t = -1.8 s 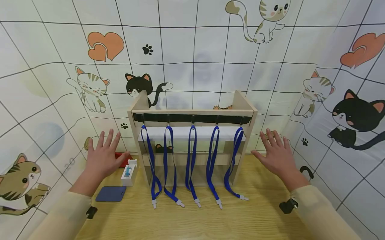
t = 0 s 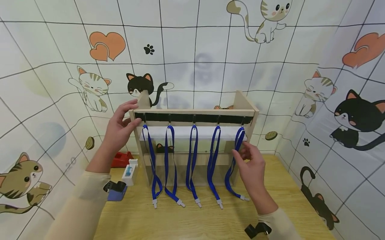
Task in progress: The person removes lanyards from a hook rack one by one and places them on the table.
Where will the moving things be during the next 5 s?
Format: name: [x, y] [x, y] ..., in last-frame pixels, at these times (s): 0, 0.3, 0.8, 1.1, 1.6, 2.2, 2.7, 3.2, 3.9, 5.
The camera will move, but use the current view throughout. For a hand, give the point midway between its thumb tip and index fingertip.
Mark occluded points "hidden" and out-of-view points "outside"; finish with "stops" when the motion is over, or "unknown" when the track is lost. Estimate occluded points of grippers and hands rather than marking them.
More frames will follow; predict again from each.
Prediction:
blue lanyard: [233, 162] [233, 162] [232, 163] [236, 162] [250, 162] [266, 146] [264, 135] [261, 131] [266, 142] [260, 160]
right hand: [239, 148] [238, 148] [238, 150] [244, 147] [262, 135] [278, 121] [274, 108] [272, 108] [272, 120] [267, 139]

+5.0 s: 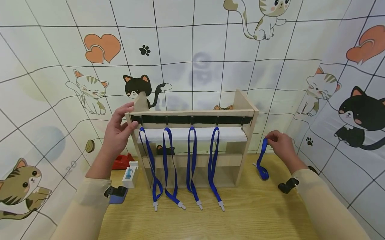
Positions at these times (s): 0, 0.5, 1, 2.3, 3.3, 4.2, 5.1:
blue lanyard: [260, 161] [261, 167] [260, 170] [258, 173] stops
right hand: [269, 139] [271, 150] [267, 161] [264, 161] [235, 155] [215, 151] [213, 155]

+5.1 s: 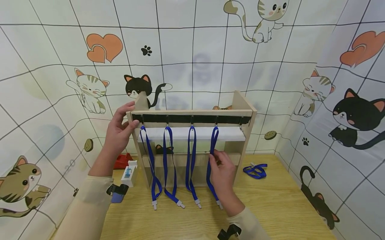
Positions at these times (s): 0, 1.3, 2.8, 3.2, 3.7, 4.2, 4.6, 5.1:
blue lanyard: [211, 162] [249, 160] [282, 158] [284, 162] [280, 169] [273, 172] [272, 177] [273, 180]
right hand: [212, 154] [259, 135] [296, 135] [296, 144] [285, 153] [277, 161] [277, 168] [281, 173]

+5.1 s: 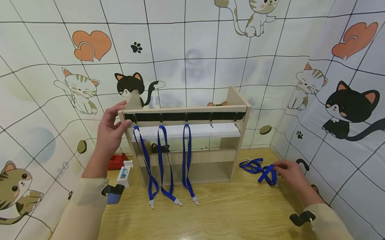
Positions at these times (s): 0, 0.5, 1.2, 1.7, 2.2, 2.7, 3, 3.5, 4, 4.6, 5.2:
blue lanyard: [186, 161] [186, 161] [186, 161] [186, 161] [186, 161] [186, 161] [186, 161] [183, 160] [183, 161] [190, 159] [204, 166]
right hand: [276, 167] [276, 169] [273, 168] [263, 156] [217, 155] [192, 150] [187, 148] [183, 149] [183, 153] [190, 149] [207, 142]

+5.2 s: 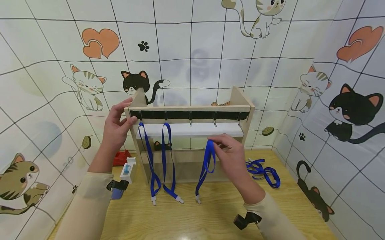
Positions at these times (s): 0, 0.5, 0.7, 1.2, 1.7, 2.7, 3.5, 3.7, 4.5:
blue lanyard: [207, 164] [234, 158] [243, 156] [263, 157] [269, 154] [264, 175] [262, 185] [261, 187] [261, 189]
right hand: [211, 141] [239, 136] [250, 133] [271, 131] [278, 131] [272, 147] [260, 163] [257, 166] [258, 181]

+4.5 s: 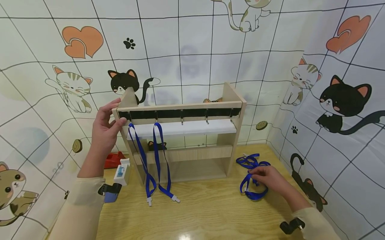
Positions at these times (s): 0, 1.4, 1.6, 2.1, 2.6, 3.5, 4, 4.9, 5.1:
blue lanyard: [163, 159] [163, 159] [163, 159] [163, 159] [163, 159] [156, 161] [153, 163] [164, 160] [168, 155]
right hand: [253, 176] [247, 175] [236, 170] [201, 157] [176, 150] [155, 146] [151, 149] [162, 151] [165, 146]

